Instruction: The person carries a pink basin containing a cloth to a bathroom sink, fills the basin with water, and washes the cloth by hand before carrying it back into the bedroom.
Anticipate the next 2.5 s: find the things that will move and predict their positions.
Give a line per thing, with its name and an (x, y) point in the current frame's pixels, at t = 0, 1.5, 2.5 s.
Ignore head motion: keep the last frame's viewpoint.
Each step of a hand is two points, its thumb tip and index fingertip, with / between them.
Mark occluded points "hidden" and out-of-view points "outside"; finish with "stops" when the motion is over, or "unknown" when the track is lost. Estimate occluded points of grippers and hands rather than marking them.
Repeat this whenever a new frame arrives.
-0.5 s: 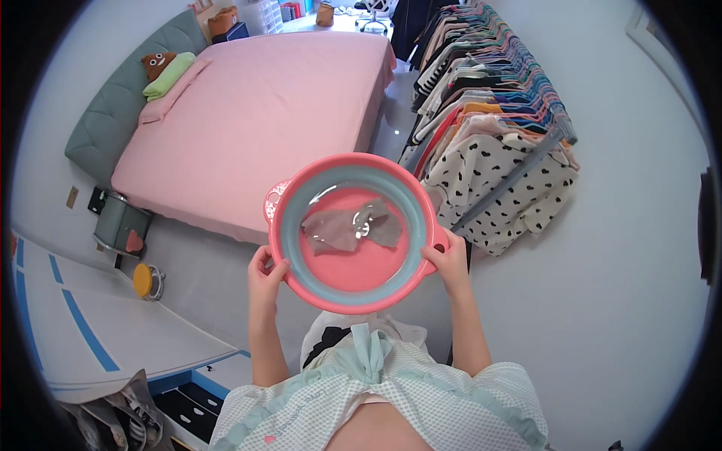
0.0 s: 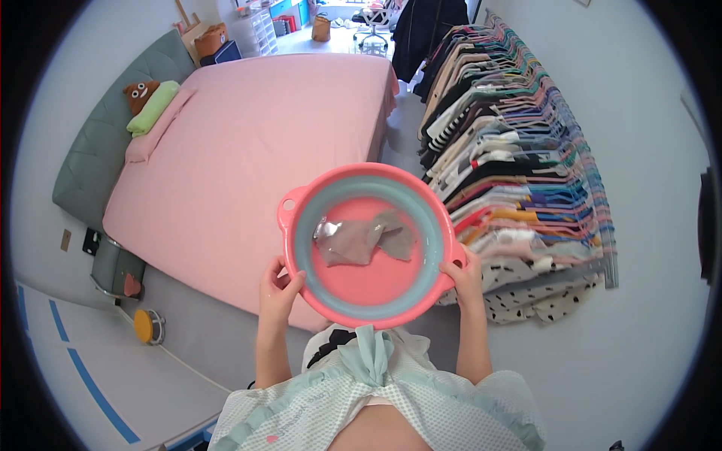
pink and gray collapsible basin: (369, 246) (403, 37) (395, 10)
gray cloth: (365, 239) (400, 36) (393, 10)
left hand: (303, 271)/(298, 262) (371, 34)/(370, 34) (374, 10)/(372, 10)
right hand: (443, 262)/(443, 245) (436, 51)/(439, 50) (418, 16)/(418, 16)

